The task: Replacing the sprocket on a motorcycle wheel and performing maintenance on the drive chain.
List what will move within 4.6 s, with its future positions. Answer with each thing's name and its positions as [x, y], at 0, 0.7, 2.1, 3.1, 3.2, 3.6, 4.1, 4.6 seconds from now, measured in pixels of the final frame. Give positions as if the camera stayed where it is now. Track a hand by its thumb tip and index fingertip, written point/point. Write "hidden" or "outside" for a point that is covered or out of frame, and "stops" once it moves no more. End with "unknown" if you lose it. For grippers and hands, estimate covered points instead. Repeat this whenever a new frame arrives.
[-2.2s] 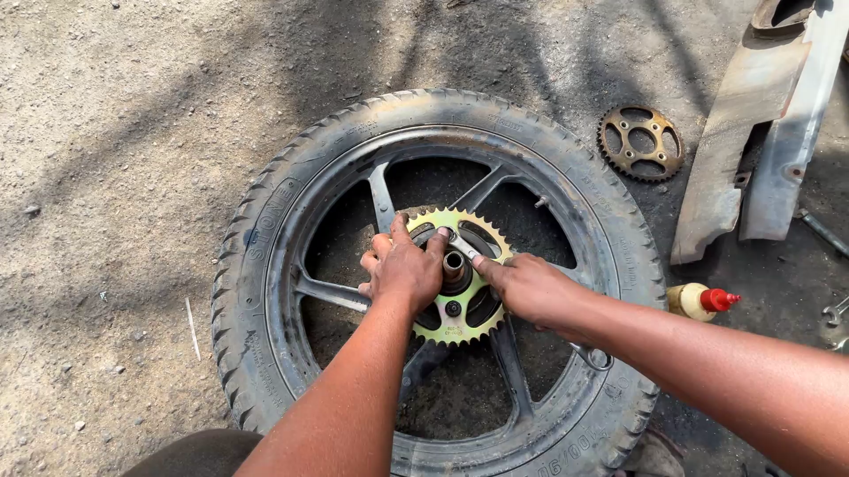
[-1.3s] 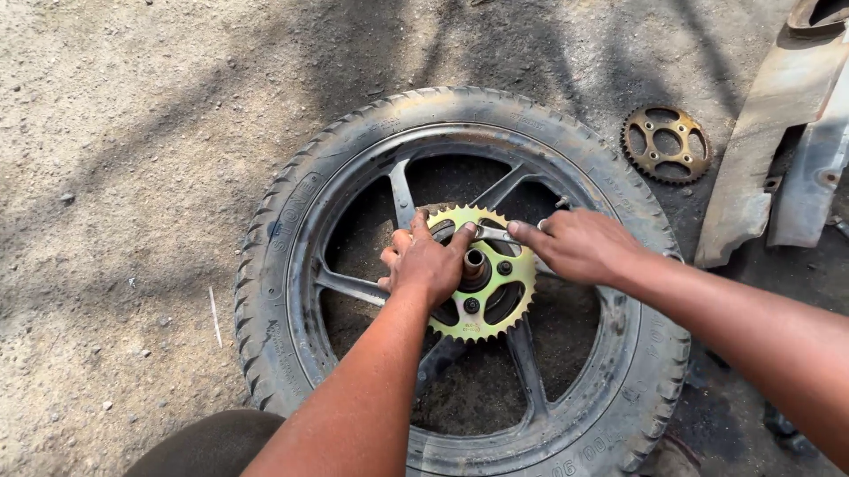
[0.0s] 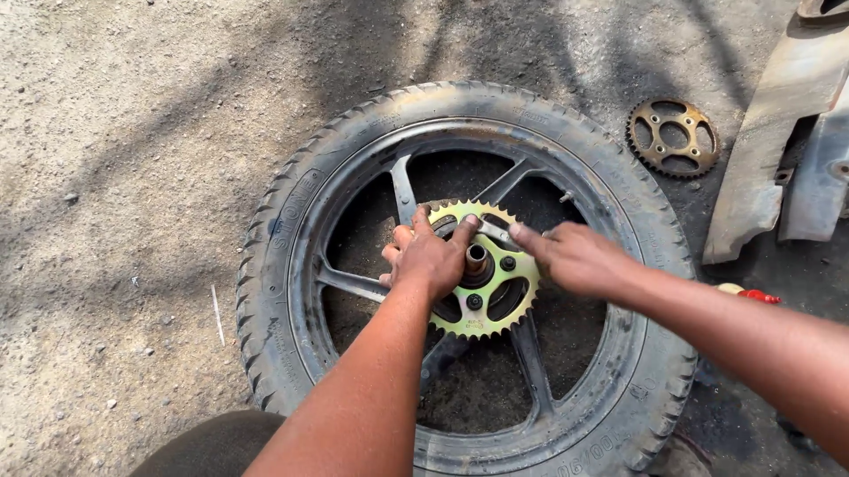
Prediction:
silver ring wrench: [570, 262] [570, 241] [545, 169] [538, 187] [558, 246] [550, 198] [566, 235] [555, 260]
left hand: [473, 222]/[420, 208] [472, 227]/[417, 206] [458, 226]/[416, 210] [454, 231]/[407, 213] [454, 230]/[407, 210] [455, 225]/[407, 208] [461, 225]/[410, 208] [464, 218]/[412, 209]
right hand: [513, 231]/[553, 279] [512, 226]/[563, 256] [486, 207]/[532, 182] [476, 217]/[530, 207] [479, 232]/[515, 261] [481, 206]/[542, 223] [494, 218]/[544, 257] [494, 226]/[527, 274]

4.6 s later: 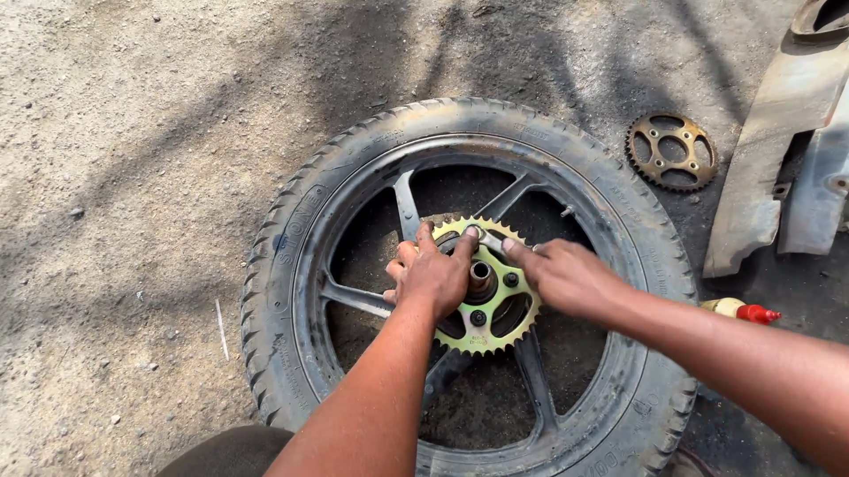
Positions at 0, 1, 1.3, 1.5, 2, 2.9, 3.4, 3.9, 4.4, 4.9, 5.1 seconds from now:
silver ring wrench: [564, 281] [565, 239] [561, 287] [560, 210] [568, 267] [558, 208] [561, 221] [561, 269] [540, 308] [566, 253] [560, 290]
right hand: [504, 245]/[535, 293] [496, 228]/[538, 251] [501, 242]/[526, 293] [489, 228]/[550, 237] [499, 239]/[539, 286] [494, 223]/[548, 228] [494, 226]/[545, 242] [492, 245]/[535, 286] [491, 275]/[518, 312] [488, 237]/[534, 266] [496, 250]/[533, 297]

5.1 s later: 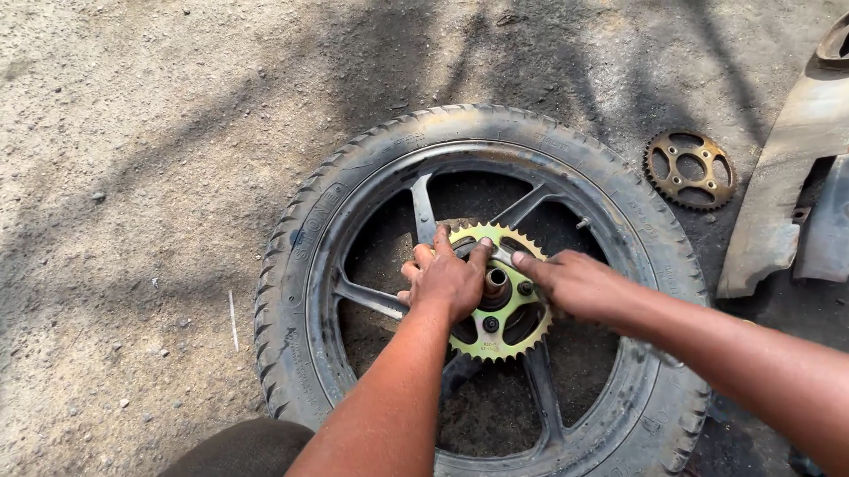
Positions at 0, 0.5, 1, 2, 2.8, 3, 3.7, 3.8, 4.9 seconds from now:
silver ring wrench: [578, 299] [563, 322] [593, 270] [589, 243] [591, 252] [593, 268] [636, 328] [617, 334] [611, 355]
left hand: [487, 245]/[438, 227] [491, 247]/[440, 226] [486, 253]/[442, 227] [482, 251]/[436, 229] [484, 252]/[442, 228] [482, 252]/[442, 230] [468, 264]/[431, 225] [478, 276]/[429, 226] [514, 312]/[423, 234]
right hand: [515, 258]/[550, 306] [513, 273]/[538, 323] [520, 249]/[569, 277] [532, 240]/[591, 268] [538, 260]/[587, 271] [528, 270]/[581, 284] [589, 323]/[641, 344] [575, 326]/[625, 344] [551, 320]/[594, 358]

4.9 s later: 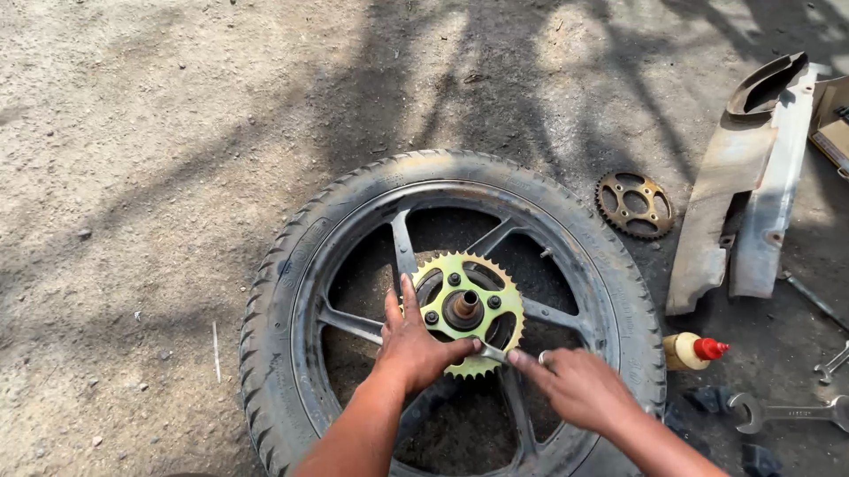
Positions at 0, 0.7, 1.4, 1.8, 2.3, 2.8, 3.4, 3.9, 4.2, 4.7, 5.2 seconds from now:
silver ring wrench: [570, 390] [554, 317] [556, 310] [552, 313] [565, 355] [546, 428] [551, 436] [535, 441] [579, 369] [548, 436] [540, 295]
right hand: [515, 358]/[556, 393] [503, 332]/[560, 346] [496, 334]/[553, 334] [491, 333]/[536, 332] [501, 349]/[560, 373] [501, 371]/[531, 430] [517, 368]/[537, 429] [496, 389]/[510, 422] [509, 358]/[572, 384] [504, 401]/[531, 384] [493, 345]/[529, 317]

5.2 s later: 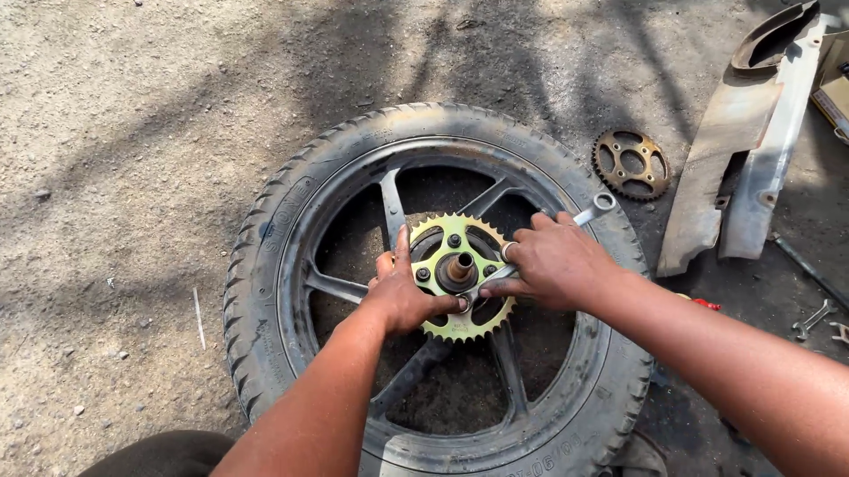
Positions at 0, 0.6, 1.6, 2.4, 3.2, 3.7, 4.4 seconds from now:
silver ring wrench: [535, 252] [547, 356] [548, 317] [546, 304] [486, 387] [537, 278] [533, 339]
left hand: [465, 314]/[390, 226] [463, 313]/[393, 224] [459, 310]/[395, 223] [454, 311]/[390, 217] [457, 304]/[388, 215] [451, 309]/[385, 218] [452, 301]/[388, 217]
right hand: [486, 301]/[522, 273] [488, 320]/[513, 353] [482, 310]/[519, 329] [473, 302]/[517, 316] [460, 343]/[472, 372] [469, 292]/[520, 298] [474, 316]/[500, 342]

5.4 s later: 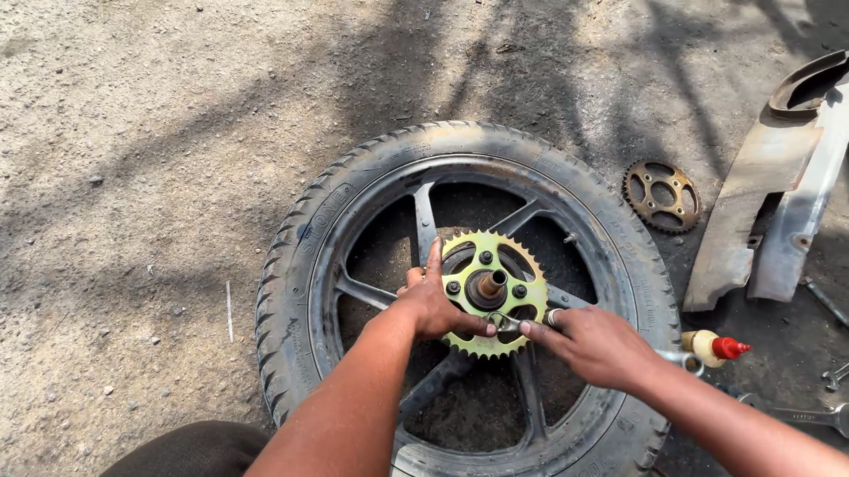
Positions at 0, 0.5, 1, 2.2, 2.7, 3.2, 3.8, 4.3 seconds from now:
silver ring wrench: [593, 343] [570, 278] [577, 310] [696, 258] [692, 262] [619, 314] [616, 263] [572, 290]
shiny green-gold sprocket with hub: [486, 291] [486, 291] [486, 291] [489, 304] [500, 293] [521, 275] [515, 284] [505, 292]
left hand: [492, 338]/[426, 238] [492, 336]/[428, 236] [485, 329]/[432, 233] [504, 315]/[502, 248] [495, 278]/[482, 276] [536, 251]/[494, 251] [526, 273]/[498, 258] [511, 279]/[502, 270]
right hand: [526, 316]/[564, 343] [513, 323]/[559, 304] [517, 339]/[560, 337] [627, 237]/[668, 273] [624, 232]/[663, 271] [565, 278]/[568, 306] [557, 251]/[574, 262] [531, 276]/[539, 266]

